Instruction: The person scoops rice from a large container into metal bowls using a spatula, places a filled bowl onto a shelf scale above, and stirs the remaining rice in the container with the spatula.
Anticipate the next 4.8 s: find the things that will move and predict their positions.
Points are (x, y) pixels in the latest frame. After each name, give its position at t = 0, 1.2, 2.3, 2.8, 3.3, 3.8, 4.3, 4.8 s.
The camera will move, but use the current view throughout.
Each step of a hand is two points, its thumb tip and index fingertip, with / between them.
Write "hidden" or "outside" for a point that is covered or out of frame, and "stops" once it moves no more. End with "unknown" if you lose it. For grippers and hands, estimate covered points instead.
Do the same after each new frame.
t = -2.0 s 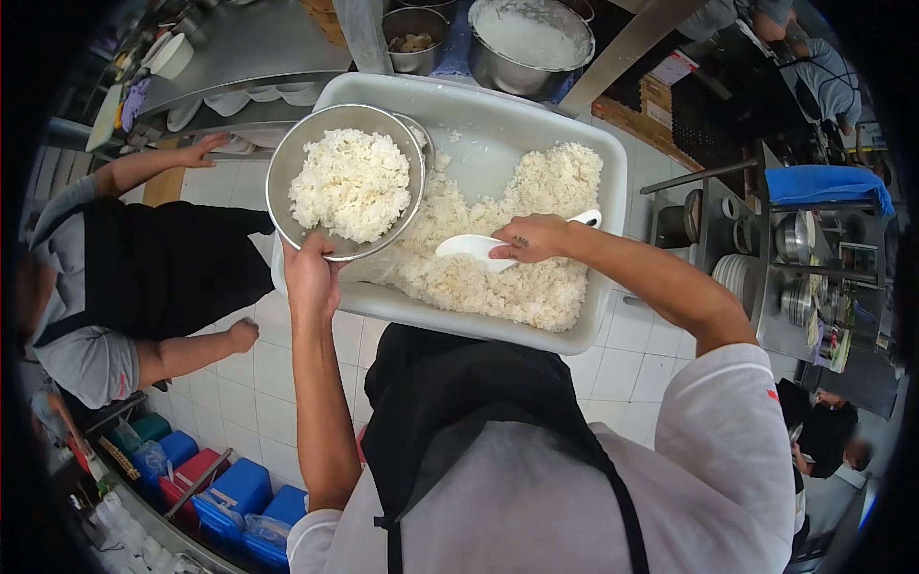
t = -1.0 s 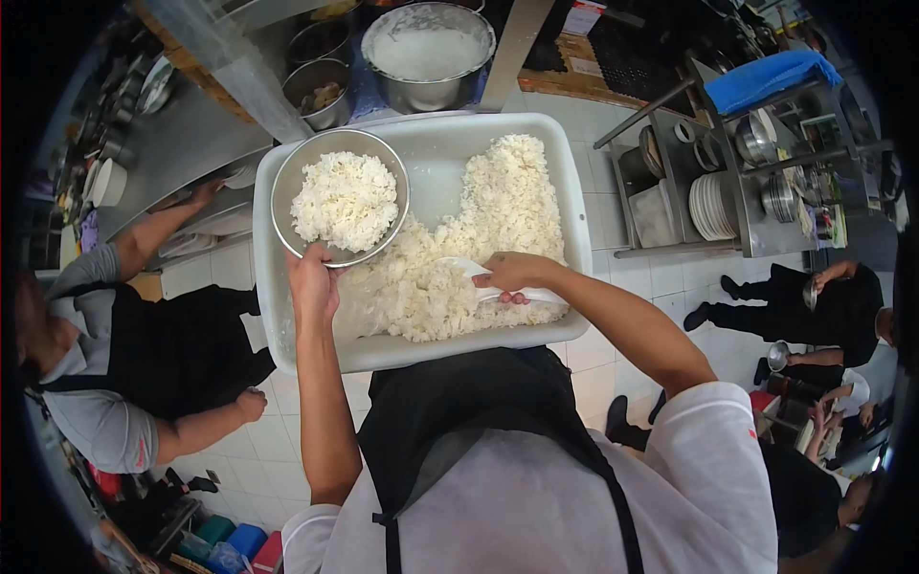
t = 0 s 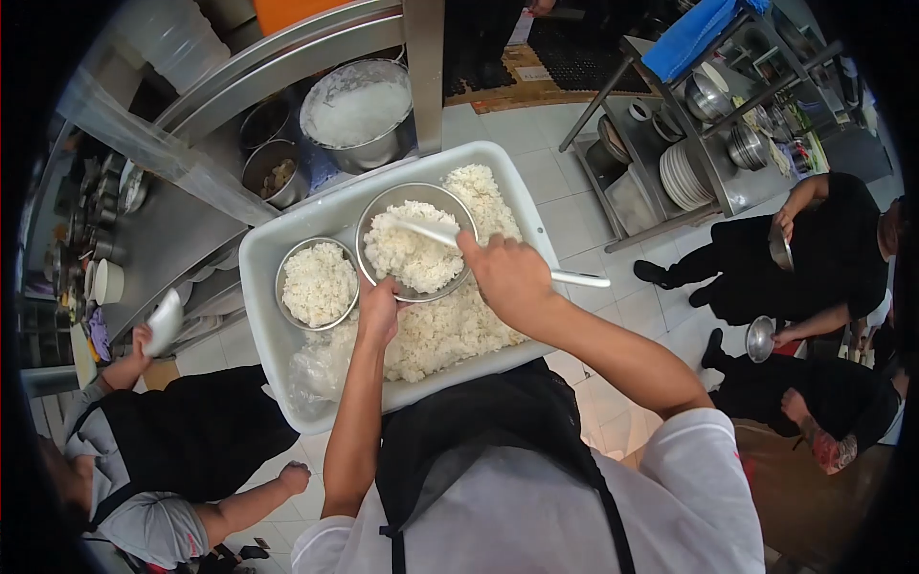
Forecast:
metal bowl filled with rice: (415, 243) (356, 276) (315, 297) (315, 316) (310, 314) (304, 309) (379, 278) (349, 276)
white plastic rice spatula: (485, 251) (526, 294) (511, 275) (501, 306) (479, 312) (476, 298) (464, 239) (504, 265)
left hand: (400, 283)/(379, 246) (352, 325)/(327, 296) (315, 345)/(290, 316) (300, 362)/(284, 325) (301, 362)/(281, 322) (313, 354)/(282, 329) (370, 319)/(350, 287) (338, 326)/(315, 290)
right hand: (491, 265)/(476, 235) (520, 295)/(528, 294) (502, 272)/(506, 267) (494, 309)/(506, 300) (467, 315)/(480, 311) (470, 304)/(479, 306) (475, 246)/(465, 239) (511, 264)/(502, 247)

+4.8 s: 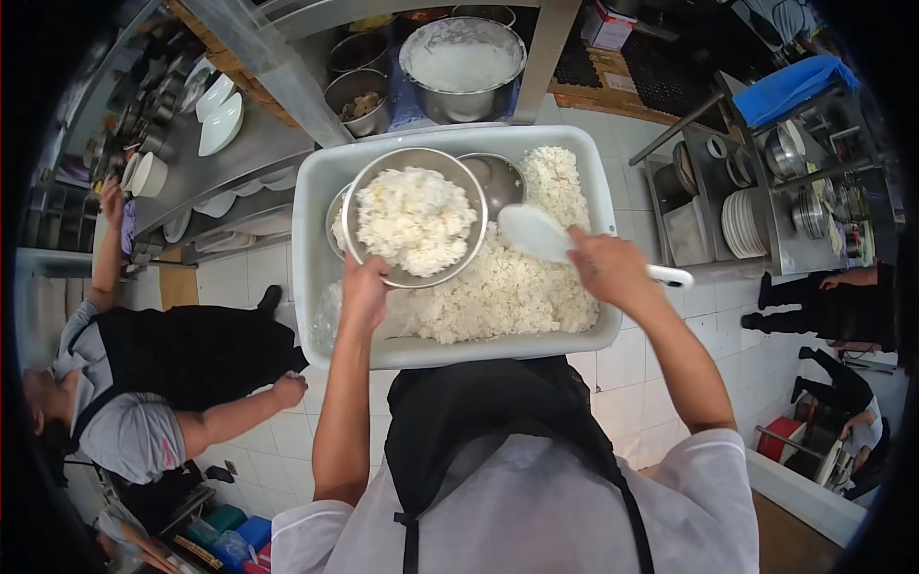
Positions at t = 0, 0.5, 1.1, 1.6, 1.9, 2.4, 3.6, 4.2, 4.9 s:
metal bowl filled with rice: (415, 218) (347, 257) (338, 261) (397, 218) (465, 218) (469, 227) (351, 254) (358, 243) (461, 225)
white plastic rice spatula: (577, 250) (501, 224) (539, 258) (577, 242) (552, 200) (533, 217) (563, 277) (545, 284) (502, 225)
left hand: (390, 265)/(374, 223) (338, 310)/(315, 279) (332, 312)/(309, 283) (381, 265)/(360, 229) (441, 258)/(419, 211) (449, 265)/(429, 220) (343, 306)/(323, 275) (349, 294)/(329, 262) (440, 267)/(425, 230)
right hand: (584, 250)/(580, 231) (501, 228)/(493, 220) (528, 277)/(531, 269) (572, 246)/(578, 252) (565, 211)/(557, 185) (560, 256)/(527, 191) (552, 287)/(557, 274) (537, 293)/(554, 295) (533, 255)/(515, 199)

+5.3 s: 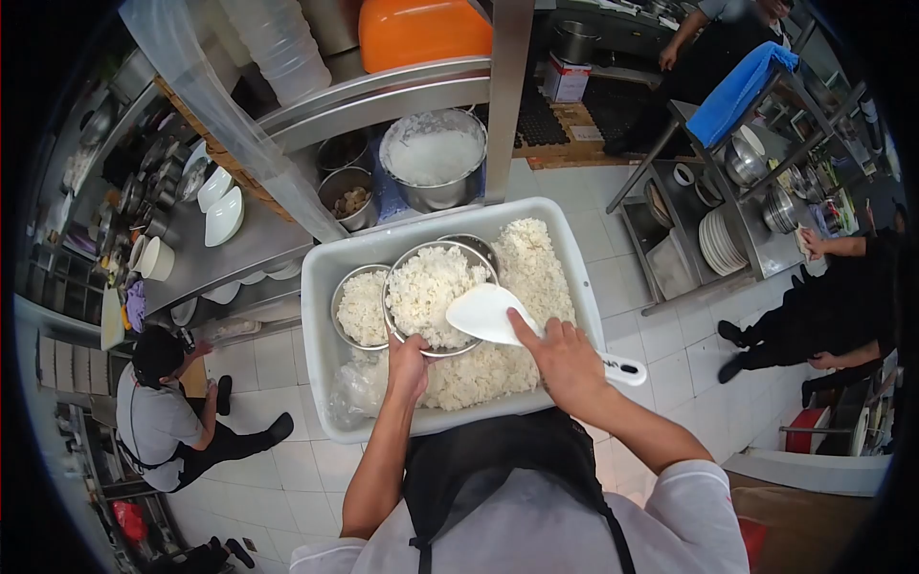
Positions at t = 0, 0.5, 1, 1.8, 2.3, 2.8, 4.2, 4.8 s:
metal bowl filled with rice: (439, 297) (443, 289) (415, 290) (661, 116) outside outside stops
white plastic rice spatula: (528, 333) (538, 308) (548, 334) (538, 342) stops
left hand: (428, 338)/(410, 308) (432, 330)/(412, 296) (404, 333)/(380, 299) (619, 123)/(613, 116) (473, 157)/(454, 150) (435, 271)/(441, 260) (398, 0)/outside (361, 27)/(351, 13)
right hand: (554, 352)/(516, 305) (568, 324)/(526, 290) (551, 337)/(536, 314) (718, 151)/(702, 161) outside outside outside outside

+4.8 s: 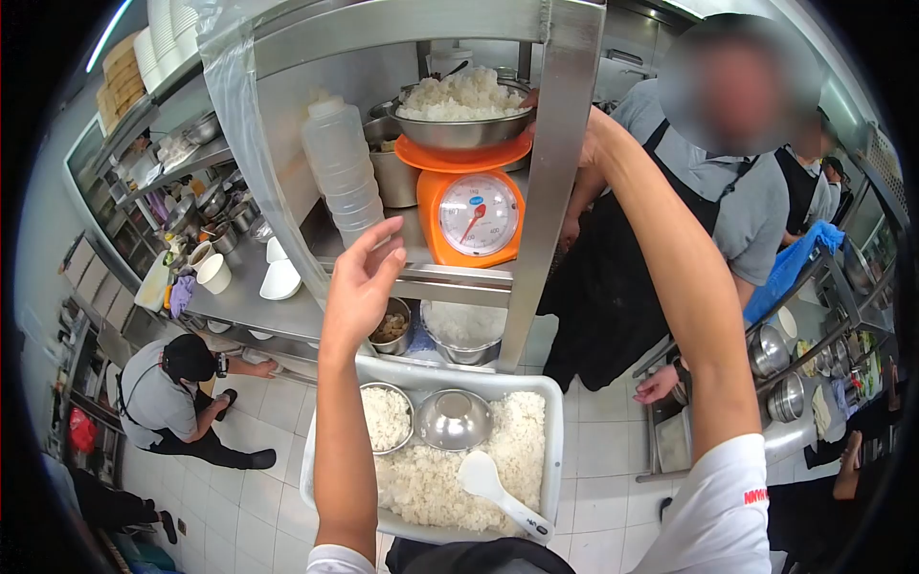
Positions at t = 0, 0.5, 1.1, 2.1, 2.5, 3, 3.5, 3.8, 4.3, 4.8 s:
metal bowl filled with rice: (464, 115) (464, 113) (464, 113) (354, 342) (333, 405) (361, 403) (371, 401) stops
white plastic rice spatula: (500, 495) (500, 495) (494, 496) (495, 492) (507, 483) (507, 483) (507, 483) (516, 487) (573, 486) (550, 442)
empty metal bowl: (454, 420) (454, 420) (454, 420) (454, 420) (449, 420) (451, 420) (460, 442) (394, 437) (342, 438) (343, 402)
left hand: (404, 246)/(403, 218) (340, 345)/(344, 318) (353, 138)/(391, 142) (275, 254)/(313, 254) (317, 425)/(332, 414) (353, 425)/(364, 419) (369, 461)/(367, 431) (357, 458)/(363, 430) (313, 464)/(314, 441) (240, 466)/(241, 449)
right hand: (533, 91)/(523, 102) (619, 324)/(602, 332) (480, 505)/(484, 491) (478, 516)/(477, 501) (472, 429)/(486, 409) (487, 413)/(493, 406) (488, 474)/(494, 466) (472, 480)/(490, 472) (528, 453)/(541, 446) (525, 444)/(527, 436)

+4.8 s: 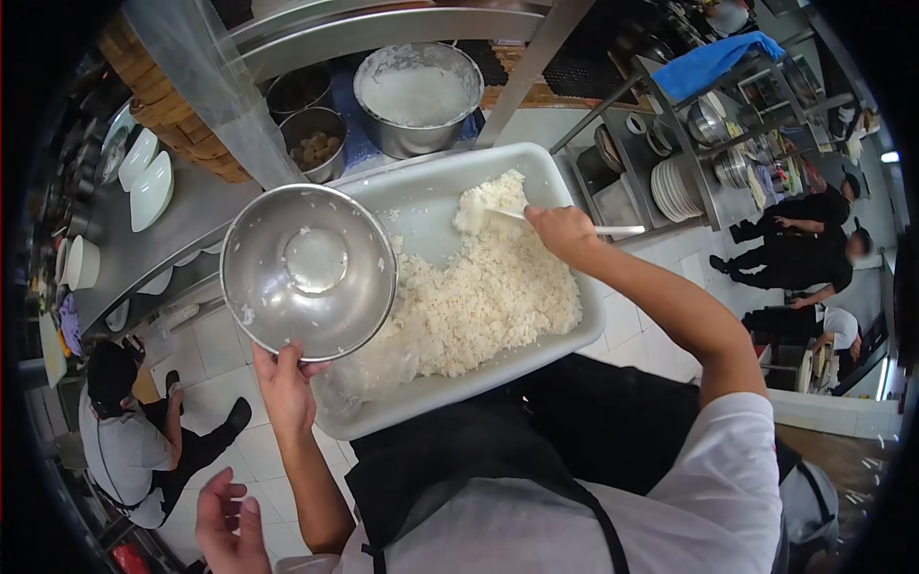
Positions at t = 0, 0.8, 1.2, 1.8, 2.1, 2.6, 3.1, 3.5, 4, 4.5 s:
white plastic rice spatula: (543, 221) (517, 248) (510, 193) (540, 275) (542, 246) (523, 217) (533, 241) (546, 239) (544, 213) (530, 236)
empty metal bowl: (309, 273) (278, 313) (303, 331) (289, 312) (294, 318) (288, 342) (293, 345) (303, 308) (283, 322) (269, 321)
left hand: (255, 480)/(235, 453) (282, 375)/(261, 348) (306, 385)/(284, 362) (294, 372)/(272, 349) (300, 377)/(278, 353) (305, 408)/(276, 383) (307, 412)/(281, 389) (314, 373)/(288, 348) (296, 382)/(271, 359) (283, 382)/(257, 359)
right hand: (553, 220)/(548, 210) (519, 249)/(516, 240) (506, 191)/(505, 188) (532, 272)/(532, 269) (534, 236)/(535, 235) (537, 219)/(540, 213) (542, 246)/(542, 245) (544, 229)/(545, 219) (535, 210)/(532, 197) (514, 228)/(511, 222)

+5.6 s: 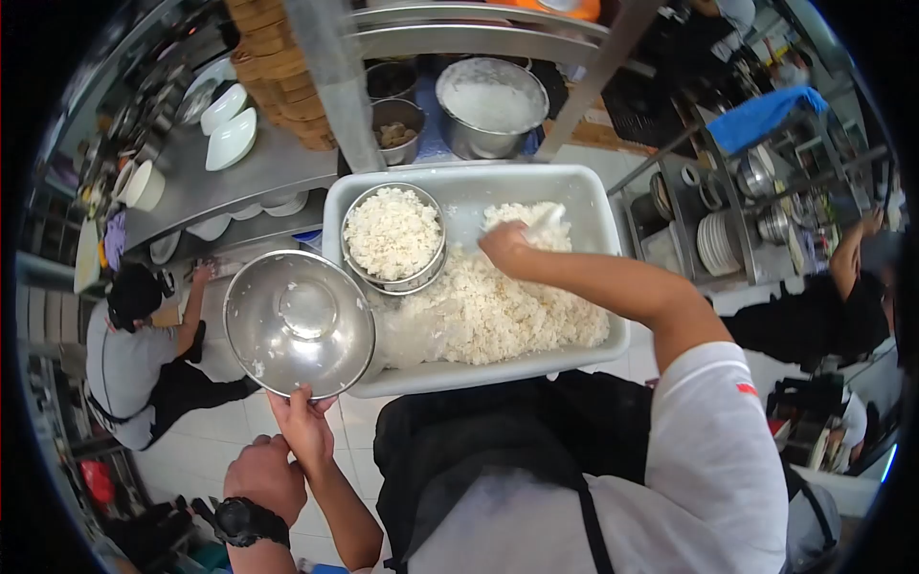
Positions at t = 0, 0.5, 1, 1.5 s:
white plastic rice spatula: (528, 230) (524, 239) (587, 185) (576, 233)
empty metal bowl: (299, 324) (330, 309) (370, 253) (402, 193)
left hand: (305, 381)/(280, 356) (328, 365)/(306, 340) (359, 311)/(341, 283) (384, 243)/(370, 219)
right hand: (507, 246)/(504, 236) (504, 250)/(493, 238) (592, 195)/(586, 181) (569, 234)/(564, 226)

